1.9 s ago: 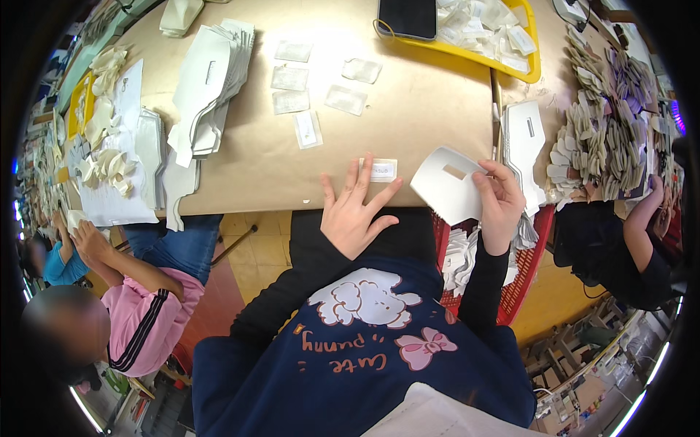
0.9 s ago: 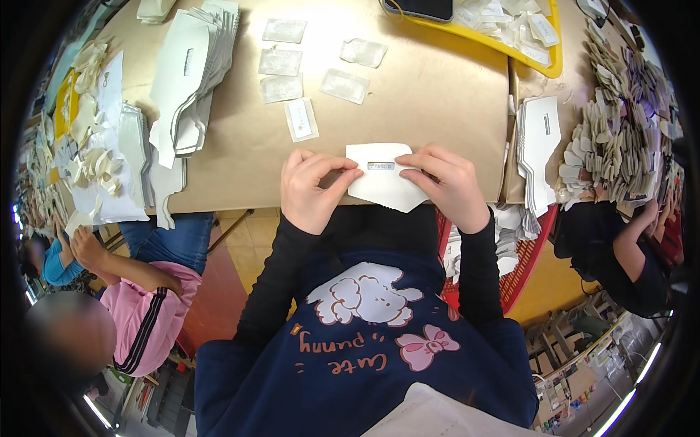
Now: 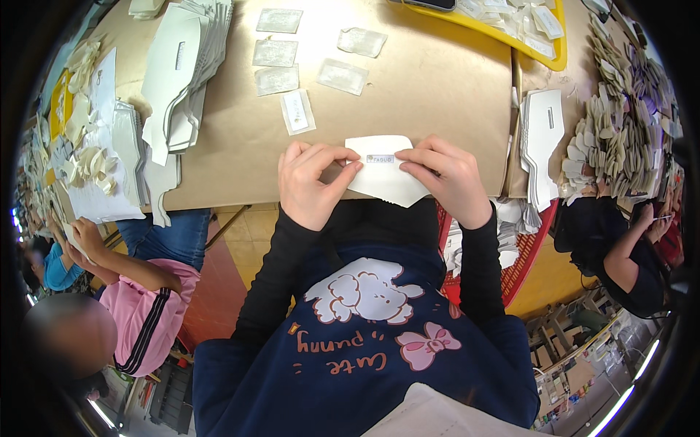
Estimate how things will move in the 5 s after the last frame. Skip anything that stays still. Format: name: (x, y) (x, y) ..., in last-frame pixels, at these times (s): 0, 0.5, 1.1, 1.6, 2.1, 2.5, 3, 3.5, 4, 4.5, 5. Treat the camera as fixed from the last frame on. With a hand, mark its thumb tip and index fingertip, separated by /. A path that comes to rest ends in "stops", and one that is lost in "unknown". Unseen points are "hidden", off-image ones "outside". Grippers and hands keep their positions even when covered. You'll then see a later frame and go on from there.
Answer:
white slotted fabric piece: (385, 173) (385, 172) (384, 172) (383, 171) (381, 174) (384, 172) (383, 175) (386, 168) (364, 169) (139, 90) (171, 70)
white slotted fabric piece: (544, 129) (544, 129) (544, 129) (544, 129) (544, 129) (544, 129) (544, 129) (544, 129) (544, 129) (544, 129) (532, 117)
small translucent logo label: (380, 158) (380, 158) (380, 158) (380, 158) (380, 158) (380, 158) (380, 159) (380, 159) (351, 165) (252, 99) (180, 58)
left hand: (355, 165)/(352, 160) (354, 166)/(354, 159) (355, 166)/(354, 156) (355, 165)/(352, 156) (358, 164)/(354, 156) (361, 166)/(357, 154) (356, 169)/(355, 151) (356, 168)/(347, 136) (331, 165)/(321, 145) (133, 79)/(107, 60) (245, 110)/(239, 90)
right hand: (406, 166)/(404, 155) (405, 166)/(402, 154) (404, 165)/(398, 150) (402, 165)/(395, 152) (389, 165)/(379, 146) (395, 164)/(383, 145) (370, 149)/(375, 127) (407, 166)/(421, 139) (437, 177)/(457, 143) (476, 162)/(495, 133) (539, 134)/(558, 126)

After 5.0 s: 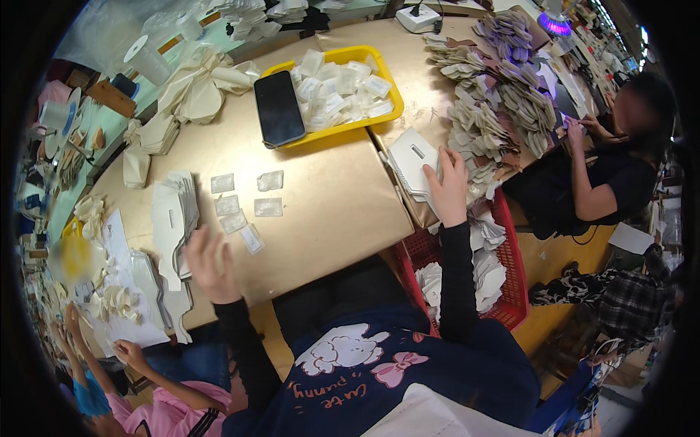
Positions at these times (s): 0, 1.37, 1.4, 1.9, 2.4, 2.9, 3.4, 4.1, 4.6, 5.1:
white slotted fabric piece: (416, 160) (376, 219) (376, 219) (376, 219) (368, 218) (320, 265) (306, 255) stops
small translucent logo label: (252, 238) (292, 250) (293, 251) (293, 246) (295, 247) (287, 247) stops
left hand: (221, 246)/(214, 234) (291, 266)/(292, 253) (290, 267)/(292, 253) (293, 273)/(294, 252) (293, 272)/(293, 254) (298, 279)/(279, 255) (286, 261)/(281, 257) stops
right hand: (429, 167)/(440, 149) (323, 268)/(303, 249) (318, 265)/(299, 247) (314, 258)/(297, 246) (370, 215)/(367, 193) (333, 254)/(333, 240) (318, 249)/(315, 239) stops

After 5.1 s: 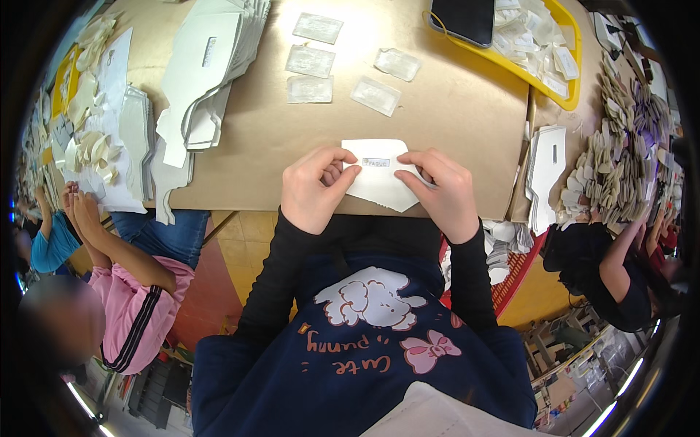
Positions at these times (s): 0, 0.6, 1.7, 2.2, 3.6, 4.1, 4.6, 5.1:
white slotted fabric piece: (380, 175) (379, 174) (377, 172) (389, 171) (186, 60) stops
small translucent logo label: (376, 162) (376, 162) (376, 162) (380, 163) (196, 49) stops
left hand: (353, 169)/(349, 162) (357, 167)/(349, 161) (351, 173)/(356, 150) (365, 181)/(350, 143) (390, 175)/(397, 169) (397, 177)/(408, 170) (396, 177)/(407, 171) (324, 115)/(307, 90)
right hand: (401, 175)/(406, 161) (400, 176)/(400, 160) (395, 175)/(386, 150) (525, 306)/(548, 287) unknown

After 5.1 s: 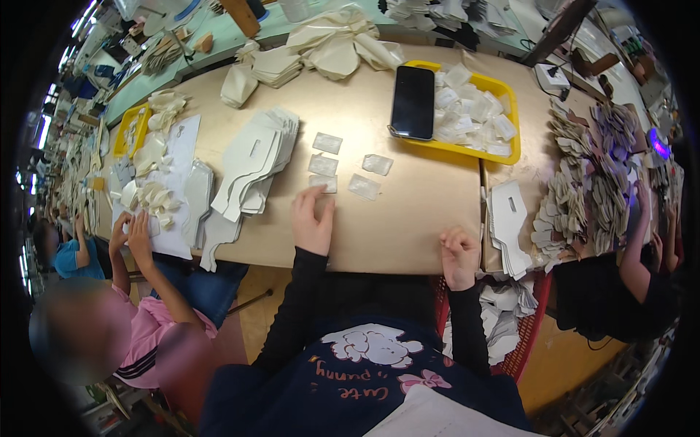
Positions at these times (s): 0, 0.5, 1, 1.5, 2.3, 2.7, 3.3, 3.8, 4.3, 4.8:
small translucent logo label: (324, 184) (320, 182) (399, 239) (397, 237) (409, 229) (416, 223) stops
small translucent logo label: (323, 165) (325, 167) (368, 187) (368, 187) (369, 187) (367, 201) stops
small translucent logo label: (364, 187) (364, 187) (364, 187) (364, 187) (368, 186) (367, 202) (373, 206) stops
left hand: (334, 204)/(322, 186) (326, 190)/(319, 183) (383, 227)/(378, 211) (388, 237)/(388, 232) (350, 189)/(352, 170) (355, 194)/(359, 182) (364, 202)/(365, 192) stops
right hand: (450, 240)/(452, 247) (489, 220)/(472, 211) (413, 235)/(408, 224) (398, 241)/(397, 243) (385, 201)/(389, 178) (373, 202)/(374, 190) (378, 201)/(378, 195) (378, 194)/(380, 192) stops

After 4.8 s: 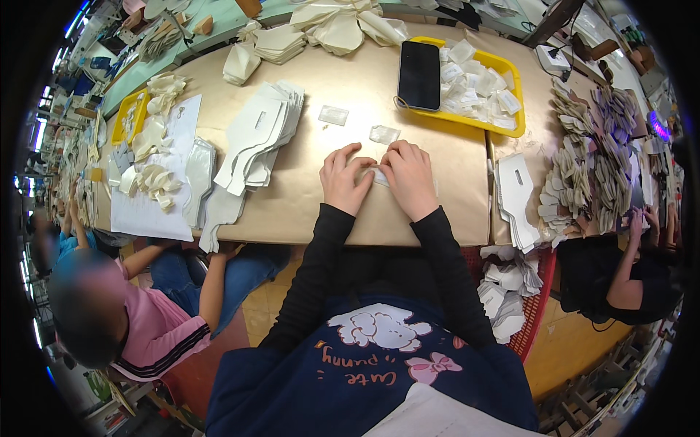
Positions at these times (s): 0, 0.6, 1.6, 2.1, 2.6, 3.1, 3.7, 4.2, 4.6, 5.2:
small translucent logo label: (380, 175) (382, 201) (403, 222) (403, 218) (400, 216) (395, 219) (387, 230) (341, 164) (336, 172) (336, 172)
small translucent logo label: (381, 177) (384, 203) (403, 225) (404, 222) (401, 220) (397, 223) (395, 242) (434, 232) (405, 160) (356, 157)
left hand: (372, 174)/(371, 165) (371, 186)/(380, 193) (397, 210)/(400, 213) (392, 203)/(398, 209) (393, 206)/(395, 210) (388, 206)/(390, 213) (385, 219)/(386, 222) (320, 171)/(327, 164) (308, 192)/(316, 181) (317, 188)/(321, 183)
right hand: (383, 166)/(387, 162) (387, 193)/(384, 183) (411, 219)/(415, 212) (410, 213)/(414, 203) (408, 217)/(409, 207) (406, 223)/(405, 210) (408, 237)/(400, 235) (444, 228)/(449, 223) (402, 157)/(398, 144) (390, 147)/(395, 133)

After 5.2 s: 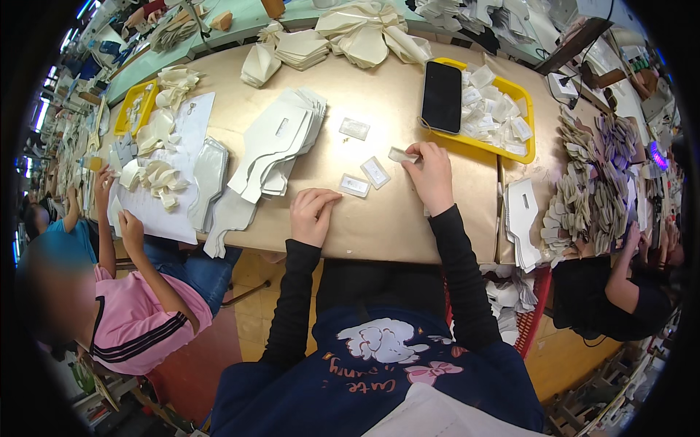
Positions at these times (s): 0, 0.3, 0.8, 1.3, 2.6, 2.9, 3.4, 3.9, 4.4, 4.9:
small translucent logo label: (402, 156) (398, 198) (401, 221) (431, 193) (403, 159) stops
small translucent logo label: hidden hidden hidden hidden hidden (503, 102) (511, 119) (498, 140) (451, 174) (437, 204)
small clump of translucent labels: hidden hidden hidden hidden hidden hidden (507, 129) (492, 151) (459, 197) (459, 197)
left hand: (331, 199)/(336, 195) (360, 207)/(366, 200) (394, 225)/(394, 210) (374, 176)/(368, 176) (315, 161)/(308, 150) (307, 184)/(290, 164) (459, 160)/(463, 133) (489, 141)/(488, 133) (446, 169)/(448, 160) (430, 216)/(428, 191)
right hand: (406, 164)/(411, 151) (402, 199)/(397, 191) (411, 224)/(408, 215) (441, 193)/(440, 186) (511, 139)/(513, 130) (502, 109)/(503, 107) (516, 124)/(514, 119) (513, 143)/(511, 139) (468, 178)/(467, 165) (445, 218)/(443, 212)

